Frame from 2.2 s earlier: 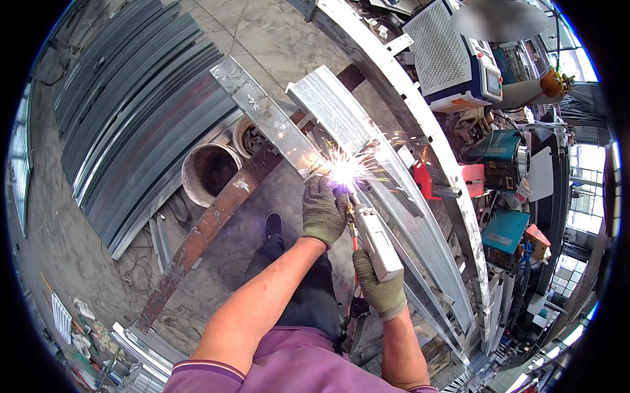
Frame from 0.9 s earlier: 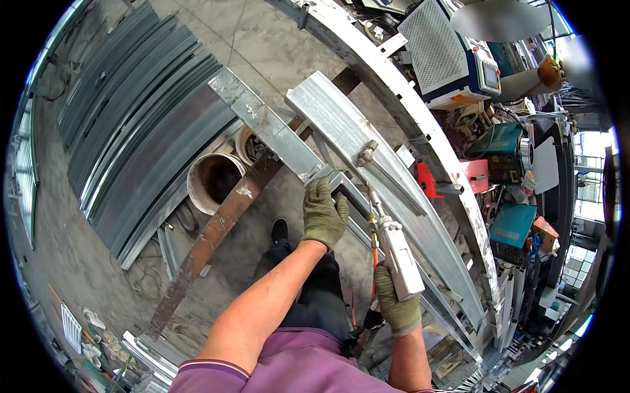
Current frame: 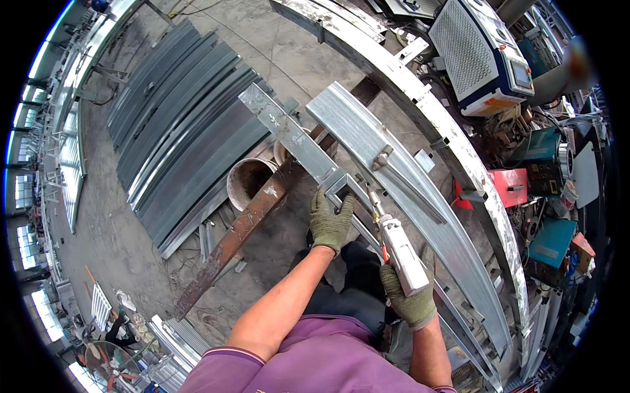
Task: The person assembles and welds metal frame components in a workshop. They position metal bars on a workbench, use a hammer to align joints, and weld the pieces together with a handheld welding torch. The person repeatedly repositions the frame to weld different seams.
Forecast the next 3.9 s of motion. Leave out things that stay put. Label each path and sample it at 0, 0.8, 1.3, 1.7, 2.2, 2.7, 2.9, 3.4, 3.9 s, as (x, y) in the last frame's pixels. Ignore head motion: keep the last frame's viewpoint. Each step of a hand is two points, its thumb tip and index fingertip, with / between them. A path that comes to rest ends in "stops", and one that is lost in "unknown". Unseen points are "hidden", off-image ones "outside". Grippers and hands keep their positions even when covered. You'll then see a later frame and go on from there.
handheld welding torch: (400, 251) (515, 220) (398, 186) (391, 185) stops
long rectangular metal frame: (430, 287) (406, 258) (400, 248) stops
left hand: (351, 202)/(323, 186) (368, 216)/(331, 211) (365, 215)/(349, 211) (372, 215)/(341, 211) stops
right hand: (384, 272)/(389, 259) (504, 252)/(503, 228) (416, 211)/(414, 196) (408, 207)/(404, 195) (408, 208)/(404, 195) stops

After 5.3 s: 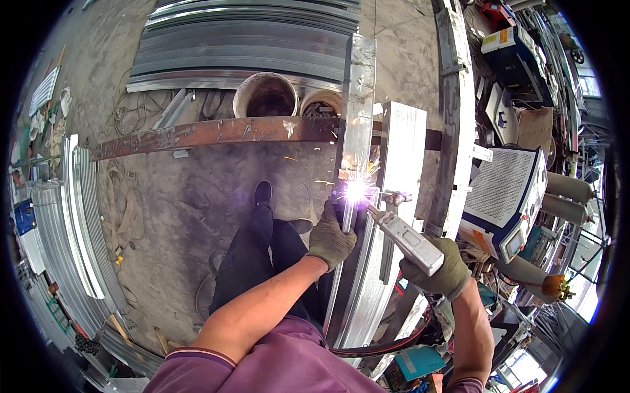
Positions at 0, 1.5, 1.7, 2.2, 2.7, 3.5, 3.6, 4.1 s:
handheld welding torch: (408, 239) (400, 242) (398, 242) (397, 243) (398, 244) (400, 246) stops

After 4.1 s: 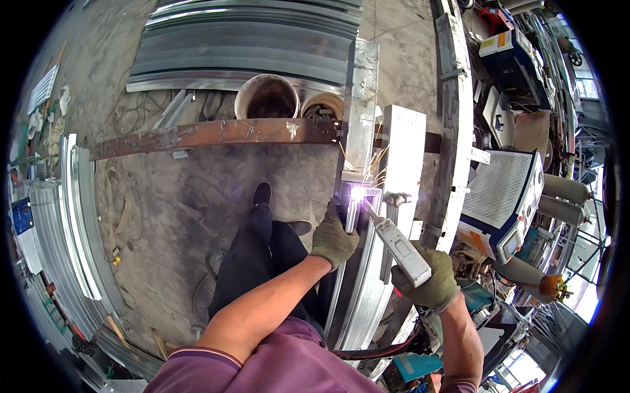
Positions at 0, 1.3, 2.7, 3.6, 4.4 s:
handheld welding torch: (400, 249) (319, 214) (339, 335) (348, 362) (310, 329)
long rectangular metal frame: (345, 276) (364, 322) (334, 323) (328, 328) (318, 380)
left hand: (353, 228)/(329, 203) (327, 267)/(332, 257) (312, 324)/(325, 314) (323, 348)/(329, 339) (285, 343)/(284, 330)
right hand: (395, 272)/(405, 264) (321, 270)/(356, 252) (324, 347)/(329, 343) (313, 376)/(315, 374) (316, 388)/(316, 384)

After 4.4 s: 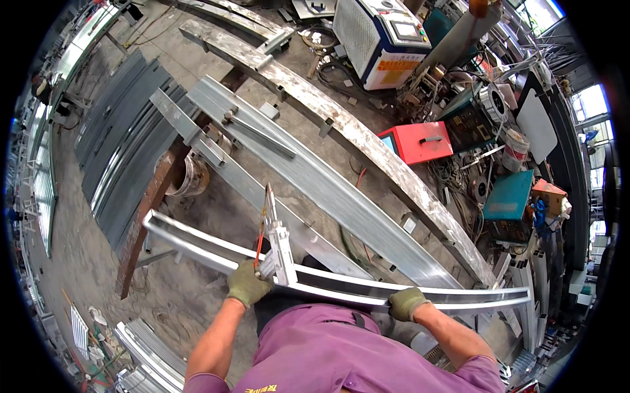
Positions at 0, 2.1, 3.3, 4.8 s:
handheld welding torch: (280, 248) (269, 242) (273, 231) (197, 269)
long rectangular metal frame: (330, 287) (276, 274) (275, 257) (190, 290)
left hand: (270, 277)/(261, 268) (274, 278)/(264, 272) (278, 266)/(260, 250) (220, 293)/(226, 288)
right hand: (393, 309)/(394, 306) (347, 244)/(341, 229) (361, 220)/(360, 215) (196, 295)/(196, 290)

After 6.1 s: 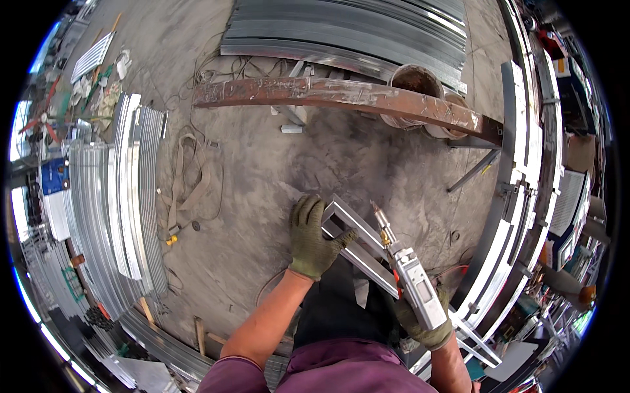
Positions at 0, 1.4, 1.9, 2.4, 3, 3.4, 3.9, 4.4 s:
handheld welding torch: (415, 283) (400, 269) (396, 265) (390, 265) (386, 265) (386, 266) (385, 270) (386, 272)
long rectangular metal frame: (389, 273) (362, 274) stops
left hand: (354, 232)/(322, 201) (369, 278)/(358, 260) (378, 280)/(373, 262) (374, 279)/(369, 260) stops
right hand: (403, 304)/(400, 293) (384, 295)/(385, 290) (380, 293)/(378, 287) (372, 290)/(374, 281) (371, 287)/(369, 278) (370, 289)/(369, 280) stops

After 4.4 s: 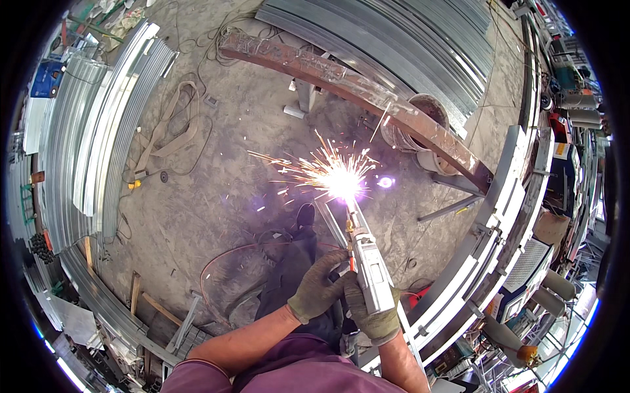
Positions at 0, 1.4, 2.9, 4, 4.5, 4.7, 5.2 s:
handheld welding torch: (369, 268) (366, 284) (388, 341) (253, 307) (254, 249) (257, 241) (257, 229)
left hand: (351, 278)/(351, 255) (353, 286)/(355, 266) (328, 342)/(332, 324) (181, 296)/(201, 274) (173, 246)/(191, 228) (176, 235)/(189, 216) (175, 218)/(191, 199)
right hand: (351, 285)/(353, 277) (346, 302)/(351, 293) (366, 335)/(377, 324) (228, 295)/(231, 292) (225, 227)/(235, 231) (232, 215)/(241, 219) (236, 201)/(242, 205)

